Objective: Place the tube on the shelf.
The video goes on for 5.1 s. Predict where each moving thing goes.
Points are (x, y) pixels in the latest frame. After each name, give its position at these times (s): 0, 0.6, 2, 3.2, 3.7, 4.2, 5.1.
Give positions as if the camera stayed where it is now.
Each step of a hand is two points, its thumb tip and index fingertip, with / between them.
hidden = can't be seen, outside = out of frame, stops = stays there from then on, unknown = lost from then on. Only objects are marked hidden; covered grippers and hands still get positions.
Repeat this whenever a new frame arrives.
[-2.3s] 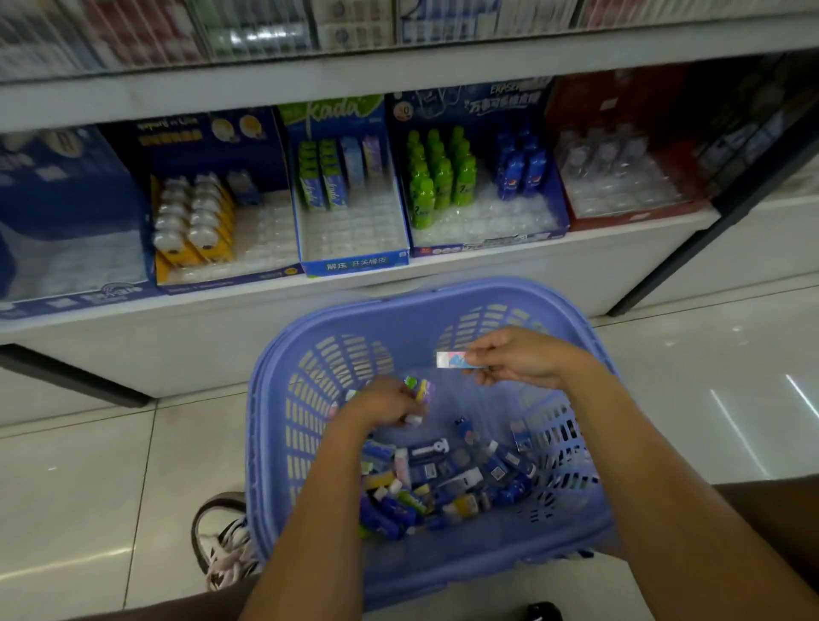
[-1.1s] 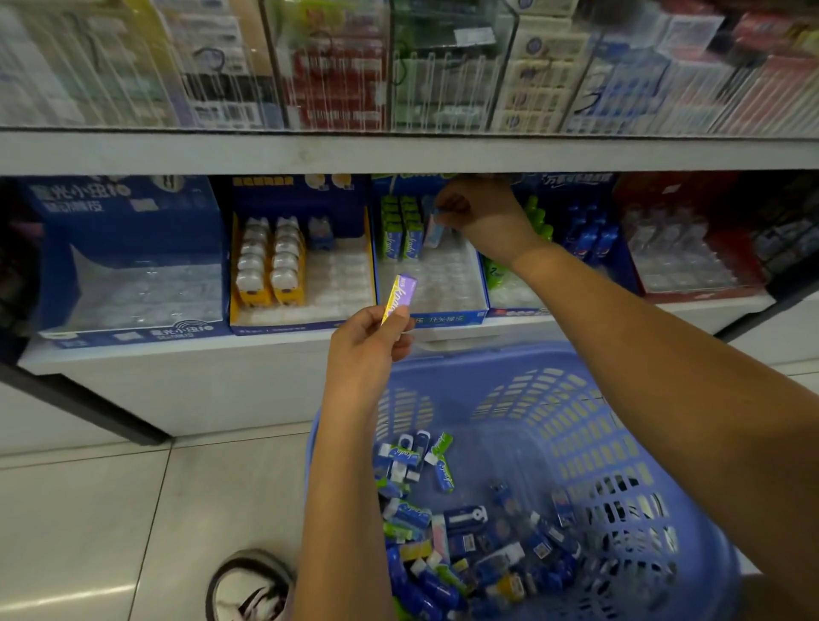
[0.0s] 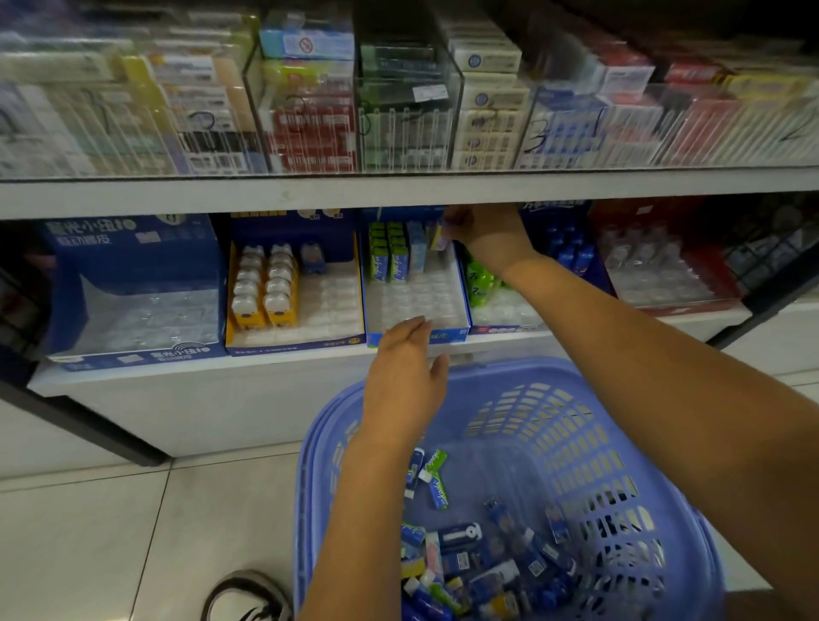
blue tube with clear cap: hidden hidden (516, 513) (446, 301) (321, 264) (314, 268) (312, 266)
blue tube with clear cap: hidden hidden hidden (350, 341) (286, 334) (275, 328) (338, 254)
left hand: (442, 347)/(426, 310) (445, 347)/(425, 309) (483, 549)/(482, 536) (352, 324)/(363, 346) (284, 318)/(297, 333) (267, 329)/(278, 322) (349, 340)/(350, 322)
right hand: (445, 225)/(443, 236) (434, 230)/(442, 233) (520, 499)/(532, 500) (453, 303)/(461, 295) (323, 259)/(329, 240) (312, 259)/(314, 246) (343, 239)/(336, 232)

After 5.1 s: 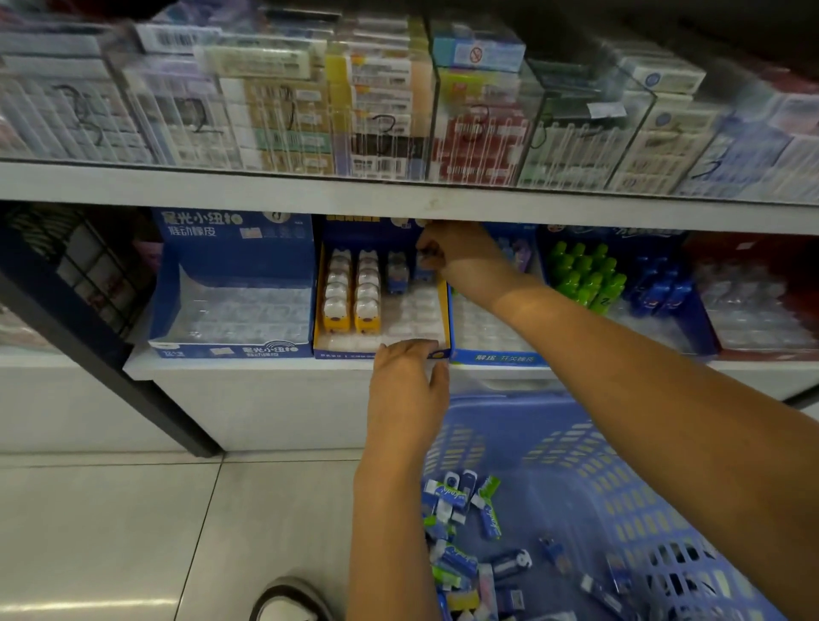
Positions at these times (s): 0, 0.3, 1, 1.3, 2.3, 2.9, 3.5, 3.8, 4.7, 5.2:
blue tube with clear cap: (619, 572) (619, 572) (619, 572) (617, 555) (608, 487) (522, 299) (425, 275) (425, 278) hidden hidden
blue tube with clear cap: (555, 553) (555, 553) (555, 553) (555, 553) (549, 521) (468, 382) (383, 351) (379, 345) (402, 278) (397, 288)
left hand: (438, 354)/(436, 336) (441, 354)/(436, 333) (546, 492)/(548, 508) (529, 578)/(526, 563) (567, 538)/(546, 519) (473, 393)/(480, 382) (384, 367)/(376, 348) (381, 358)/(372, 341) (433, 368)/(410, 334) (430, 350)/(436, 340)
right hand: (431, 250)/(423, 242) (431, 256)/(433, 247) (601, 537)/(591, 518) (598, 548)/(594, 549) (616, 472)/(598, 469) (520, 297)/(526, 281) (424, 267)/(419, 249) (428, 265)/(424, 249) (406, 275)/(407, 253) (410, 284)/(413, 277)

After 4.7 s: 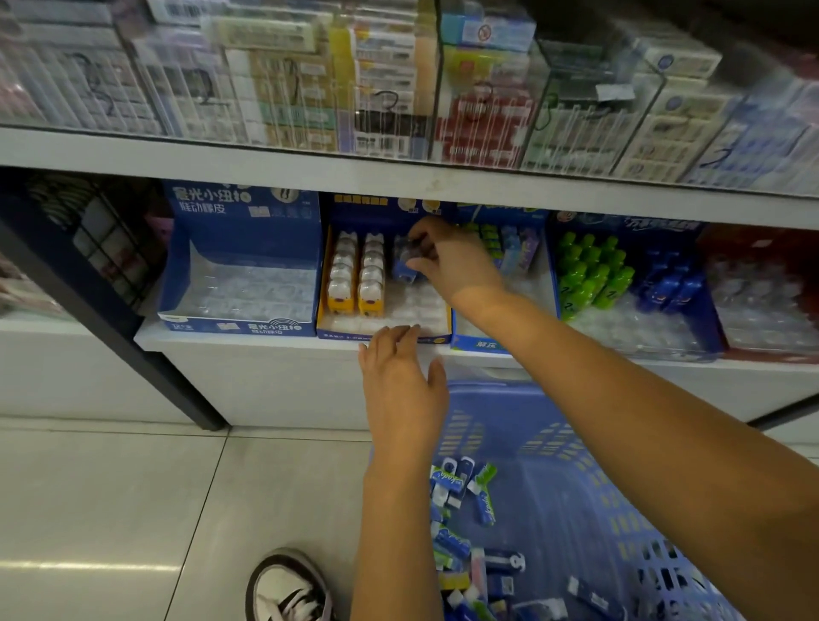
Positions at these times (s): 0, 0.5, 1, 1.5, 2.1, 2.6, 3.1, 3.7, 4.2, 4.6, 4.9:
blue Pepsi bottle eraser: hidden hidden hidden outside (598, 496) (662, 400) (715, 294) (693, 309) stops
blue tube with clear cap: hidden hidden hidden hidden (542, 492) (585, 400) (576, 374) (585, 375) (584, 345) (520, 307) (437, 260)
left hand: (433, 353)/(412, 319) (430, 334)/(437, 324) (545, 568)/(537, 578) outside/(522, 582) (555, 513)/(557, 504) (628, 413)/(632, 417) (598, 358)/(591, 388) (596, 376)/(611, 375) (593, 351)/(590, 337) (499, 319)/(489, 303) (440, 356)/(418, 315)
right hand: (411, 260)/(414, 237) (414, 268)/(418, 262) (612, 594)/(595, 584) outside/(599, 618) (603, 499)/(585, 483) (671, 404)/(643, 369) (717, 296)/(720, 278) (692, 310)/(690, 291) (658, 298)/(663, 286) (534, 302)/(545, 284) (445, 253)/(446, 235)

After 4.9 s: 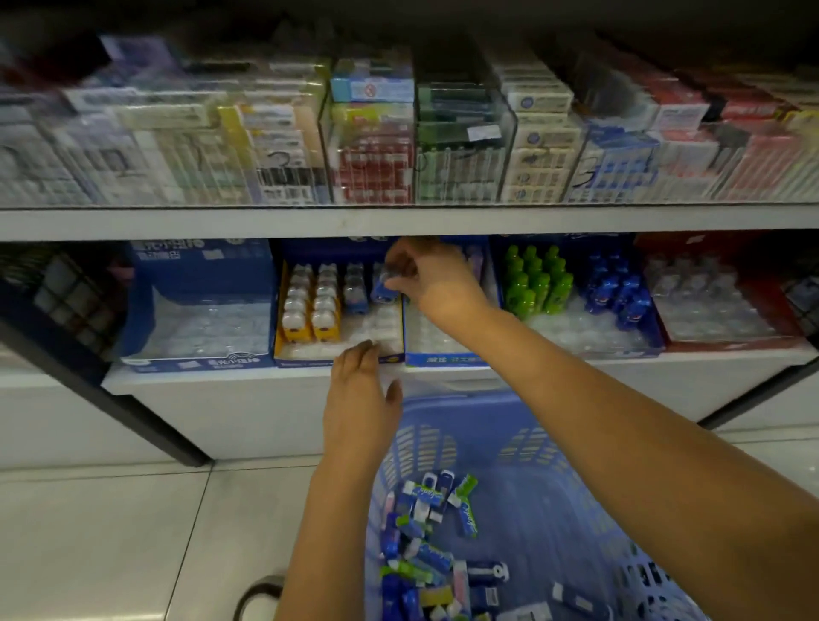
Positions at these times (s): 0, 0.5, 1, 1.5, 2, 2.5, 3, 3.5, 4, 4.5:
green and blue Kada eraser: (467, 519) (467, 519) (467, 519) (487, 515) (508, 511) (506, 355) (427, 288) (420, 294) stops
green and blue Kada eraser: hidden hidden hidden hidden hidden (416, 372) (393, 355) (400, 351) (459, 287) (438, 292)
left hand: (393, 374)/(372, 337) (392, 368)/(372, 333) (447, 465)/(444, 488) (430, 498)/(432, 483) (455, 498)/(444, 501) (446, 382)/(450, 391) (396, 355)/(416, 368) (400, 351)/(410, 347) (464, 355)/(446, 324) (459, 373)/(446, 332)
right hand: (389, 277)/(390, 259) (383, 285)/(382, 269) (494, 482)/(497, 467) (464, 519)/(472, 487) (507, 513)/(512, 513) (514, 350)/(514, 337) (426, 279)/(432, 268) (427, 291)/(426, 276) (470, 286)/(480, 277) (444, 288)/(446, 279)

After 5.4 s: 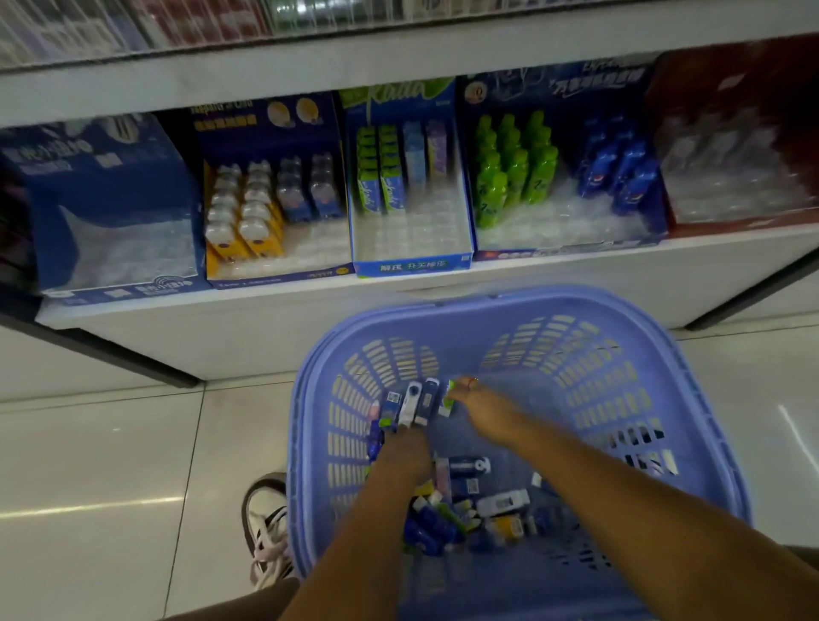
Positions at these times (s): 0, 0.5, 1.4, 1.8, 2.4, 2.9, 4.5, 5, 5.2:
green and blue Kada eraser: (449, 397) (478, 408) (386, 191) (368, 192) (370, 203) stops
green and blue Kada eraser: hidden hidden (343, 272) (364, 271) (366, 263) (404, 180) (394, 201) stops
light blue and pink eraser: hidden hidden hidden hidden hidden hidden (455, 479) (500, 433) (499, 424)
left hand: (420, 458)/(418, 441) (423, 450)/(419, 450) (356, 271)/(358, 283) (373, 270)/(377, 276) (379, 262)/(369, 258) (416, 286)/(398, 239) (406, 455)/(399, 452) (403, 457)/(399, 451) (405, 465)/(397, 450)
right hand: (448, 402)/(450, 385) (474, 404)/(485, 410) (387, 189)/(397, 170) (366, 177)/(372, 165) (370, 195)/(375, 171) (409, 171)/(421, 155) (453, 459)/(450, 461) (501, 442)/(510, 441) (503, 428)/(500, 419)

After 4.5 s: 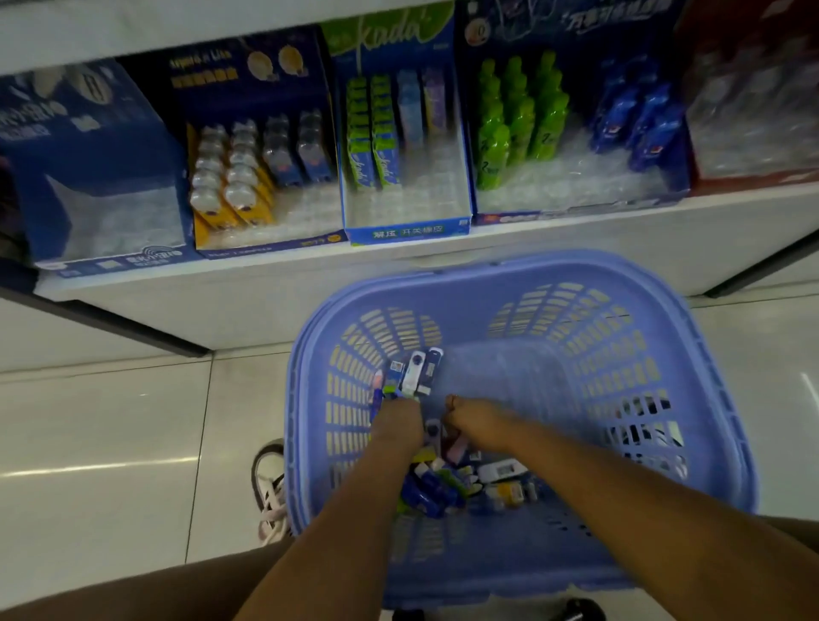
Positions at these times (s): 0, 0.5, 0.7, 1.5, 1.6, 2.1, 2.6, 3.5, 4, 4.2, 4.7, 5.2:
light blue and pink eraser: (457, 447) (502, 403) (501, 394) (445, 127) (444, 110) (416, 118) (414, 133) hidden hidden (411, 124) stops
light blue and pink eraser: hidden hidden hidden (365, 255) (358, 249) (362, 241) (377, 232) (418, 141) (414, 148) stops
blue Pepsi bottle eraser: hidden hidden hidden (413, 532) (413, 532) (413, 532) (413, 532) (413, 532) (413, 532) (413, 532) (413, 532) (552, 389)
blue Pepsi bottle eraser: hidden hidden hidden (460, 468) (460, 468) (460, 468) (460, 468) (460, 468) (460, 468) (460, 468) (460, 468) (488, 420)
left hand: (409, 423)/(402, 420) (405, 425)/(402, 419) (408, 432)/(400, 418) (368, 245)/(378, 254) (360, 239)/(370, 246) (361, 231)/(371, 237) (374, 231)/(379, 223) (414, 256)/(388, 201) (406, 244)/(410, 213) (439, 307)/(442, 326) (470, 446)/(479, 437) (484, 424)/(475, 424)
right hand: (454, 427)/(453, 429) (502, 412)/(511, 411) (504, 398)/(502, 389) (453, 119)/(460, 105) (451, 92)/(460, 80) (419, 98)/(425, 83) (416, 110)/(420, 97) (422, 126)/(422, 114) (418, 142)/(419, 115) (451, 284)/(458, 284) (521, 403)/(519, 411) (516, 398)/(513, 379)

